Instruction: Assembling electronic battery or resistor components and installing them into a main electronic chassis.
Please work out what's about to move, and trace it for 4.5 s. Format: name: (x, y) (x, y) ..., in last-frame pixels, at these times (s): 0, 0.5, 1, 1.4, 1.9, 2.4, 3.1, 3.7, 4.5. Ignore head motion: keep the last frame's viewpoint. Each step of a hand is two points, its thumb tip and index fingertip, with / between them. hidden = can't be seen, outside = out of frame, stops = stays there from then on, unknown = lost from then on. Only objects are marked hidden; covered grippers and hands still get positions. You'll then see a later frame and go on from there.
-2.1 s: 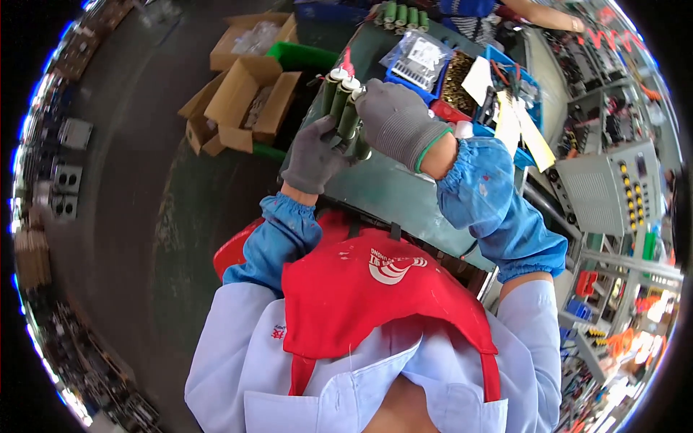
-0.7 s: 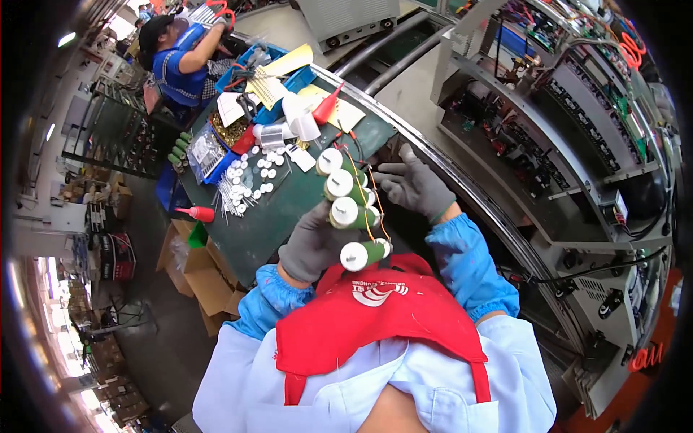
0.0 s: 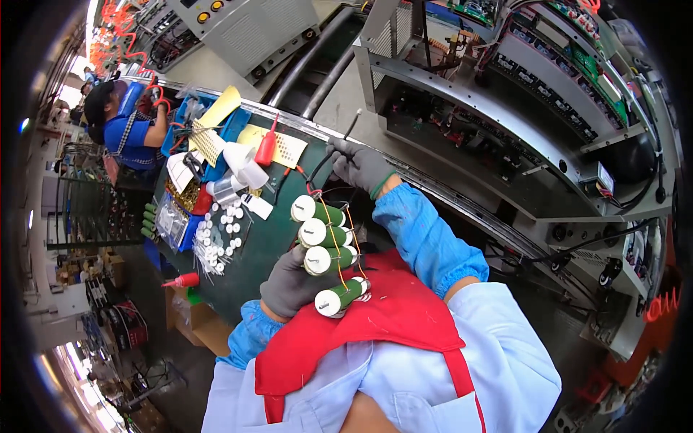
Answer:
wired bank of green resistors with white caps: (327, 249) (351, 196) (383, 158) (380, 142) (397, 147) (416, 120) (418, 121) stops
left hand: (308, 247)/(337, 232) (332, 214)/(353, 195) (358, 150)/(383, 150) (368, 142)/(389, 150) (383, 139)/(394, 131) (404, 128)/(410, 120) (398, 108)/(408, 99) (402, 113)/(409, 99) (421, 122)/(417, 106)
right hand: (339, 140)/(333, 145) (403, 106)/(398, 103) (436, 120)/(431, 114) (392, 79)/(396, 74) (400, 96)/(401, 98) (450, 143)/(455, 136) (453, 149)/(441, 128) (448, 142)/(447, 118) (455, 127)/(439, 115)

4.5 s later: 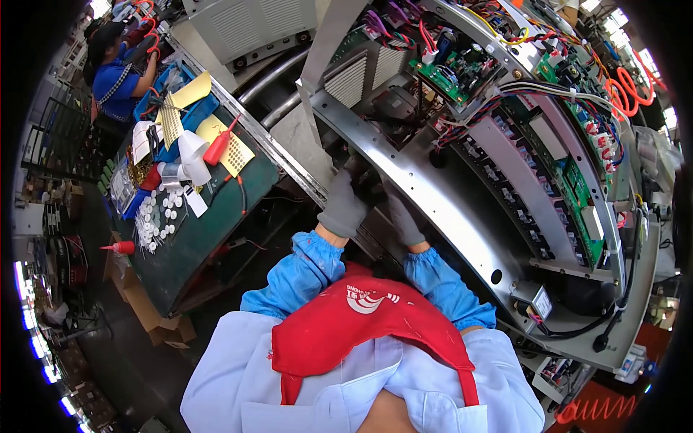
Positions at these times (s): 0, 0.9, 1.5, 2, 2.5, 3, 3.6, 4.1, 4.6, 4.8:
wired bank of green resistors with white caps: (365, 175) (366, 175) (364, 176) (364, 177) (366, 175) (366, 159) (377, 155) (375, 153) stops
left hand: (364, 174)/(368, 153) (360, 163)/(373, 158) (356, 164)/(369, 154) (361, 170)/(371, 158) (360, 167)/(372, 160) (370, 166)/(378, 157) (374, 160)/(381, 152) (375, 160)/(384, 150) (369, 158)/(376, 147) (375, 160)/(380, 151)
right hand: (404, 186)/(388, 170) (399, 197)/(398, 182) (400, 189)/(383, 172) (400, 196)/(384, 177) (392, 209)/(392, 186) (370, 232)/(396, 204) (392, 167)/(405, 118) (376, 152)/(393, 107) (385, 152)/(400, 113) (386, 149)/(400, 109)

